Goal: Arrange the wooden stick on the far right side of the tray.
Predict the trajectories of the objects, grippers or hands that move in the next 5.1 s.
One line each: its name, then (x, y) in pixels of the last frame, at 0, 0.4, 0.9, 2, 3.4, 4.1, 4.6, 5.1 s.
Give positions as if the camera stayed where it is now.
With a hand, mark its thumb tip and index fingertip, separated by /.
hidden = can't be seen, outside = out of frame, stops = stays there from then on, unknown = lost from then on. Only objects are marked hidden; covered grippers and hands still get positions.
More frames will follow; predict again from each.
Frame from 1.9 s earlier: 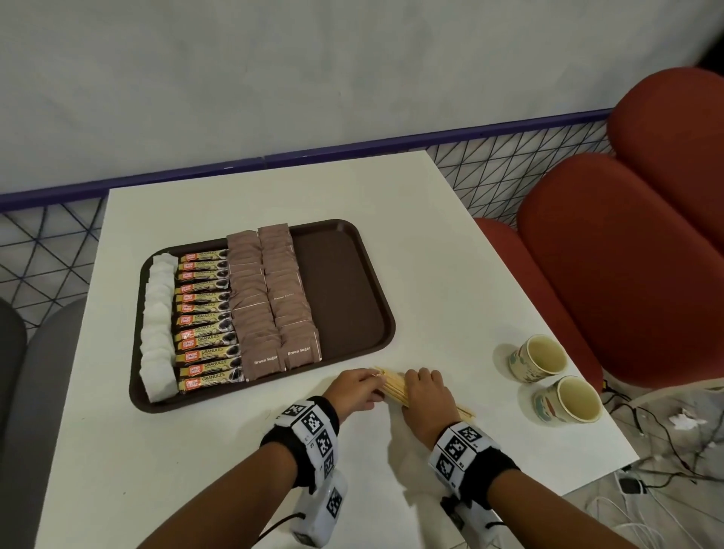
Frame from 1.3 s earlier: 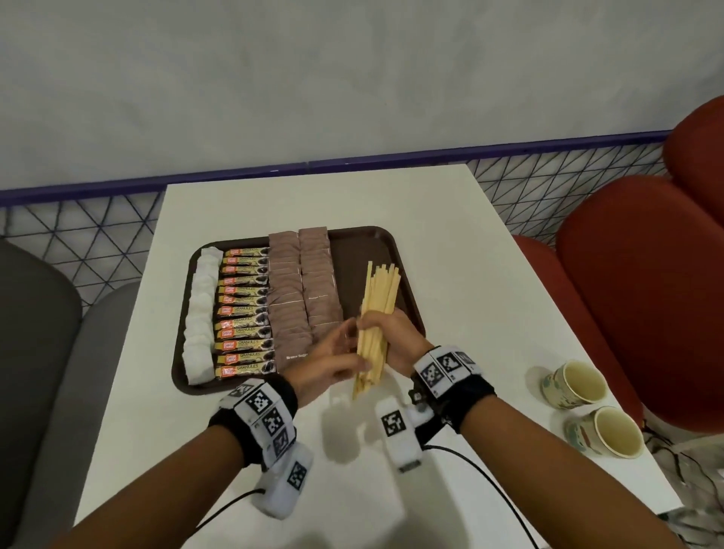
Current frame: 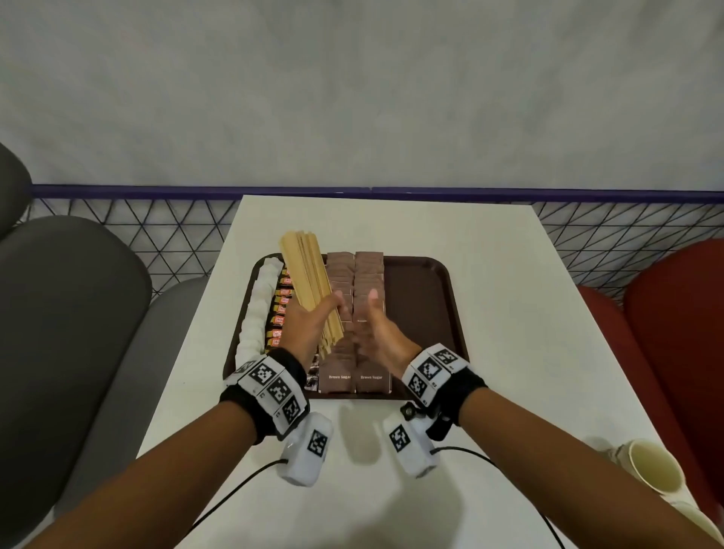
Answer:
bundle of wooden stir sticks: (312, 290) (315, 295) (355, 337) (420, 343) (430, 334) (422, 335) stops
left hand: (345, 290)/(339, 292) (343, 301)/(338, 297) (380, 346)/(375, 328) (442, 338)/(439, 339) (428, 330)/(426, 329) (407, 330)/(409, 328) (401, 334)/(405, 338) (390, 313)/(399, 303)
right hand: (372, 289)/(344, 308) (361, 288)/(318, 305) (344, 290)/(343, 286) (413, 291)/(409, 292) (447, 312)/(438, 321) (430, 320)/(423, 318) (421, 333)/(409, 322) (407, 355)/(403, 344)

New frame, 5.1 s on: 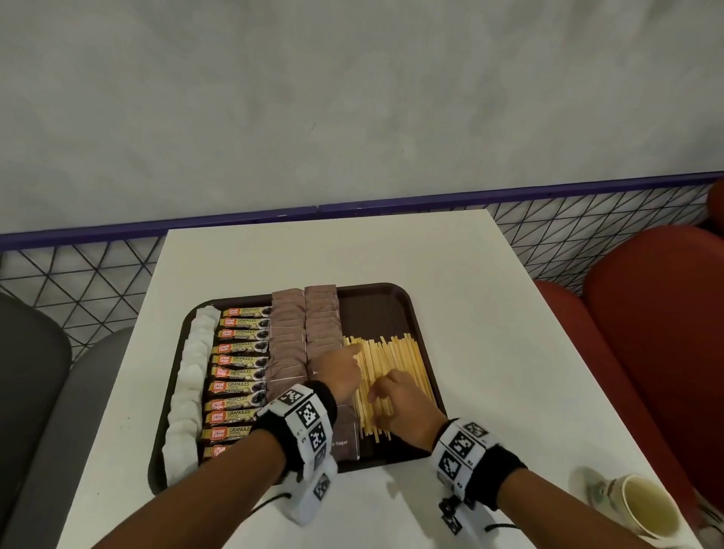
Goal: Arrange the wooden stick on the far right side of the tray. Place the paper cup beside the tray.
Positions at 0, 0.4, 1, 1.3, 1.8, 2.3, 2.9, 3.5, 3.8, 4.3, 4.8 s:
bundle of wooden stir sticks: (388, 380) (393, 381) (392, 383) (395, 384) (396, 386) (337, 293) stops
brown tray with sachets: (299, 385) (299, 385) (299, 385) (299, 385) (299, 385) (299, 385) (302, 381) (268, 293) (264, 290) stops
left hand: (350, 360)/(359, 344) (352, 339)/(368, 319) (356, 344)/(366, 332) (372, 345)/(388, 332) (389, 343)/(409, 320) (232, 358)/(253, 336) (149, 435)/(160, 426) (141, 359)/(148, 342) (138, 356)/(142, 338) (198, 304)/(198, 266) (591, 478)/(624, 442)
right hand: (373, 412)/(367, 397) (377, 431)/(363, 424) (397, 438)/(389, 430) (405, 434)/(399, 427) (411, 428)/(407, 427) (451, 401)/(437, 380) (437, 406)/(436, 386) (385, 320)/(382, 312) (379, 317)/(376, 305) (437, 344)/(451, 311) (645, 524)/(692, 471)

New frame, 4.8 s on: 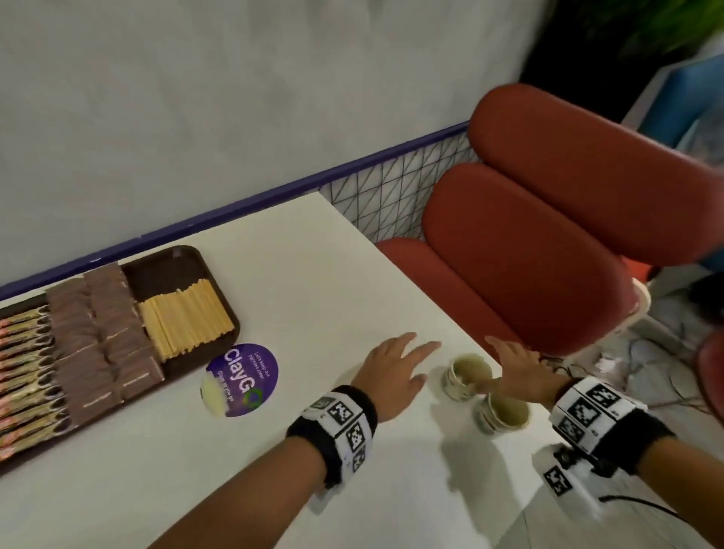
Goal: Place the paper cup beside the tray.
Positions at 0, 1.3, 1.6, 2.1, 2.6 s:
printed paper cup: (466, 377) (246, 286) (241, 285) stops
printed paper cup: (502, 413) (250, 246) (229, 257) (218, 256) (219, 255)
left hand: (422, 370)/(436, 334) (242, 295)/(239, 290) (251, 311)/(238, 301) (248, 292)/(228, 271) (244, 292)/(221, 273)
right hand: (467, 384)/(488, 333) (254, 261)/(245, 228) (234, 270)/(219, 240) (221, 268)/(213, 237) (218, 267)/(213, 231)

